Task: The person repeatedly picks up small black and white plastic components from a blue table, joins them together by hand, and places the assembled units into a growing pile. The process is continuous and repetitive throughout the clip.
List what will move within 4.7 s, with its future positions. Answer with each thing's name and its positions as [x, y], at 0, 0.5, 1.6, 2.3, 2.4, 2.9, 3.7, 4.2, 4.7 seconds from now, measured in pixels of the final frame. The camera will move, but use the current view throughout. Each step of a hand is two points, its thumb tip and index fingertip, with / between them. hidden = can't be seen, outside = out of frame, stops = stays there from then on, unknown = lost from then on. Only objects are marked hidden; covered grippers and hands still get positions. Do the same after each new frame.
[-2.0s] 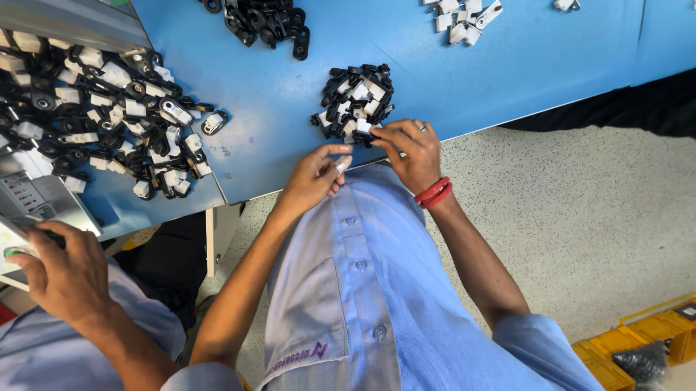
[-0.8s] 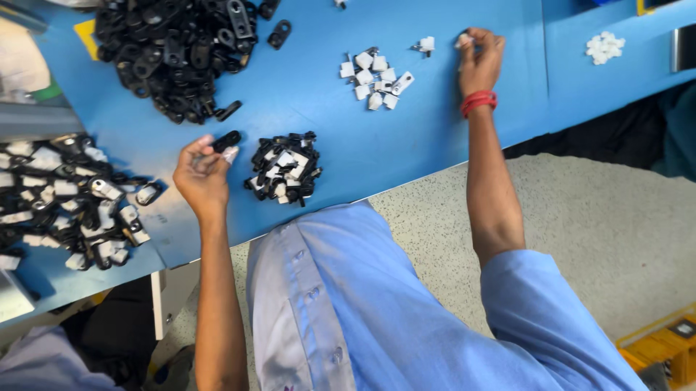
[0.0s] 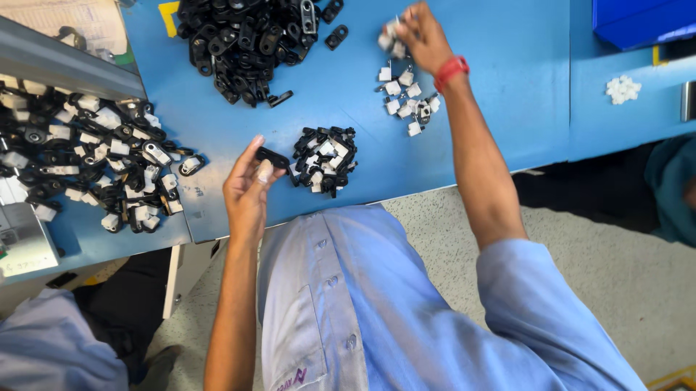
black oblong plastic housing: [272, 159] [283, 165] [314, 164] [317, 218] [309, 216] [331, 208] [316, 185] [313, 189] [314, 181]
white plastic block with metal tab: [398, 29] [413, 72] [306, 158] [287, 229] [281, 227] [301, 201] [296, 197] [288, 197] [300, 190]
left hand: [270, 167]/[259, 137] [272, 165]/[276, 141] [305, 176]/[301, 151] [303, 200]/[318, 202] [298, 195]/[312, 199] [314, 200]/[303, 187] [308, 187]/[316, 183] [296, 191]/[305, 184] [300, 184]/[310, 179]
right hand: [395, 26]/[404, 19] [413, 79]/[420, 70] [328, 164]/[327, 143] [324, 212]/[324, 210] [325, 212]/[321, 212] [333, 189]/[320, 177] [316, 197]/[329, 179] [313, 199]/[331, 182] [322, 184]/[329, 173]

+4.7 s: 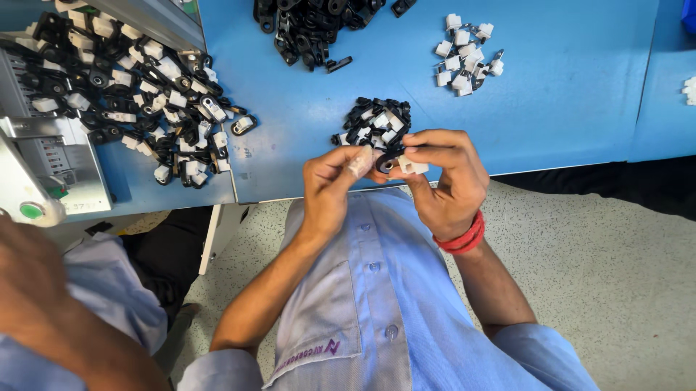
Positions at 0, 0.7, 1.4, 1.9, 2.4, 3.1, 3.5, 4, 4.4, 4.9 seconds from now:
black oblong plastic housing: [389, 159] [392, 183] [390, 159] [364, 186] [352, 145] hidden hidden hidden hidden hidden
white plastic block with metal tab: [411, 164] [404, 194] [399, 180] [376, 182] [348, 138] hidden hidden hidden hidden hidden
black oblong plastic housing: [339, 64] [339, 64] [339, 64] [339, 64] [339, 64] [339, 64] [345, 56] [400, 113] [388, 179] [401, 171]
white plastic block with metal tab: [444, 78] [444, 78] [444, 78] [444, 78] [444, 78] [444, 78] [445, 70] [419, 121] [407, 171] [401, 163]
left hand: [369, 160]/[378, 157] [370, 159]/[379, 171] [381, 178]/[385, 150] [358, 200]/[367, 174] [346, 153]/[348, 137] [340, 149]/[349, 131] [330, 66]/[339, 41] [374, 134]/[381, 105] [364, 162]/[380, 177] [378, 179]/[368, 164]
right hand: [402, 163]/[414, 151] [382, 218]/[404, 180] [378, 211]/[407, 166] [379, 190]/[378, 146] [413, 163]/[420, 124] [436, 118]/[436, 107] [438, 78]/[436, 59] [407, 133]/[405, 117] [396, 169]/[390, 159] [395, 168]/[394, 147]

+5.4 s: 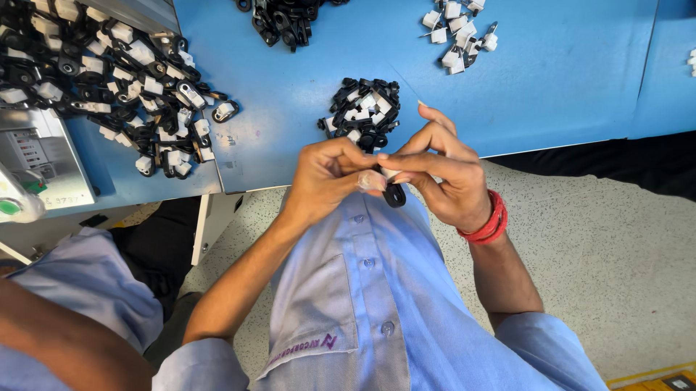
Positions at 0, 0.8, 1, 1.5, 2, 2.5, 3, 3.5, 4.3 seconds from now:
black oblong plastic housing: [393, 192] [364, 175] [366, 168] [387, 157] [374, 184] [355, 171] [354, 165] [336, 176] [318, 107]
white plastic block with metal tab: [389, 172] [375, 175] [379, 165] [408, 162] [381, 202] [368, 191] [368, 184] [357, 171] [335, 114]
left hand: [375, 176]/[371, 168] [364, 177]/[372, 174] [349, 172]/[354, 163] [359, 159]/[373, 155] [363, 179]/[367, 167] [352, 172]/[364, 150] [351, 168]/[362, 151] [336, 168]/[346, 157] [305, 131]/[301, 120]
right hand: [394, 170]/[386, 158] [374, 187]/[383, 163] [371, 174]/[389, 157] [390, 163]/[410, 149] [368, 216]/[383, 184] [356, 209]/[385, 166] [358, 201]/[385, 157] [362, 177]/[354, 152] [339, 106]/[340, 98]

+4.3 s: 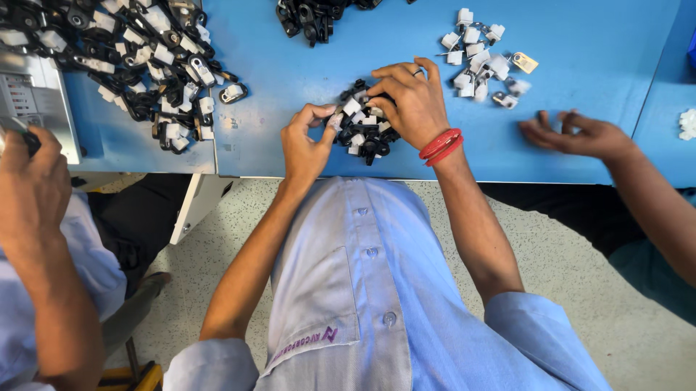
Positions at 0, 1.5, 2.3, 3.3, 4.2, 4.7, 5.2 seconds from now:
black oblong plastic housing: hidden outside hidden [433, 156] [376, 254] [337, 197] [375, 209]
white plastic block with metal tab: [520, 88] [520, 88] [521, 75] [471, 156] [402, 256] [356, 196] [391, 204]
left hand: [331, 125]/[330, 113] [347, 83]/[355, 67] outside [412, 152]/[416, 131] [372, 217]/[396, 224] [334, 202]/[331, 180] [353, 202]/[363, 195]
right hand: [372, 105]/[374, 97] [446, 117]/[460, 100] [522, 81]/[531, 64] [455, 169]/[469, 155] [404, 229]/[398, 241] [353, 205]/[362, 175] [371, 216]/[406, 197]

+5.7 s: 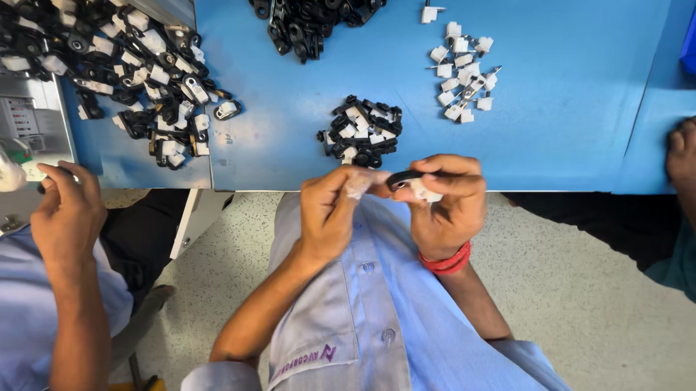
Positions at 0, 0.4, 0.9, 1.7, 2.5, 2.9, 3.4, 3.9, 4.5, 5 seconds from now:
black oblong plastic housing: [403, 179] [385, 188] [403, 187] [404, 184] [401, 170] [399, 174] [406, 164] [435, 134] hidden hidden
white plastic block with metal tab: [425, 190] [385, 212] [403, 211] [408, 201] [409, 181] [405, 186] [409, 174] [425, 133] hidden hidden
white plastic block with metal tab: [430, 14] [430, 14] [430, 14] [430, 14] [430, 14] [430, 14] [430, 14] [430, 14] [430, 14] [438, 37]
left hand: [364, 181]/[380, 179] [375, 186]/[378, 183] [385, 189]/[395, 175] [394, 178]/[395, 173] [392, 162]/[403, 152] [380, 136]/[381, 155] [362, 179]/[369, 169] [379, 179]/[382, 166] outside outside
right hand: [390, 192]/[427, 177] [366, 222]/[389, 192] [388, 228]/[414, 195] [396, 216]/[421, 185] [395, 196]/[418, 169] [392, 203]/[413, 169] [418, 179]/[413, 158] [434, 145]/[448, 115] [522, 126]/[530, 115] [485, 35]/[487, 19]

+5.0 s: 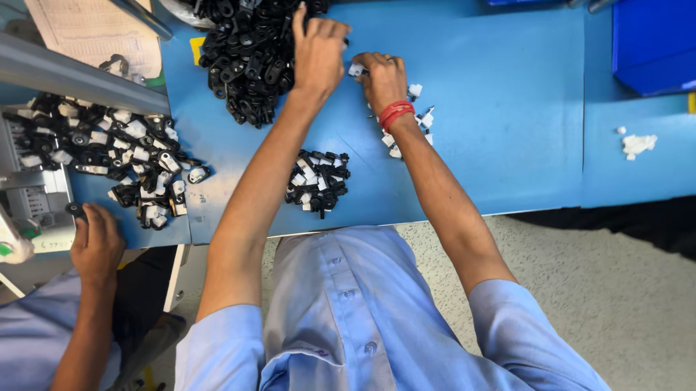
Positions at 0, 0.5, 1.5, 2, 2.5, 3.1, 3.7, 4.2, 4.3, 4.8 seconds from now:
black oblong plastic housing: [344, 42] [339, 96] [253, 230] [236, 251] [213, 231] [227, 224] [224, 237] [213, 227] [220, 221] [248, 233]
white plastic block with metal tab: [357, 71] [411, 127] [260, 229] [259, 227] [245, 238] [262, 232] [255, 254] [242, 247] [248, 240] [278, 229]
left hand: [337, 44]/[345, 29] [355, 100]/[364, 85] [241, 209]/[266, 223] [232, 241]/[225, 226] [217, 240]/[224, 228] [227, 229]/[234, 219] [227, 237]/[229, 230] [211, 236]/[218, 220] [214, 231]/[224, 217] [246, 240]/[255, 220]
right hand: [359, 73]/[355, 60] [406, 132]/[413, 115] [242, 228]/[231, 228] [239, 236]/[216, 227] [199, 249]/[204, 230] [220, 239]/[224, 227] [217, 272]/[222, 243] [203, 264]/[208, 233] [205, 263]/[212, 230] [257, 251]/[245, 222]

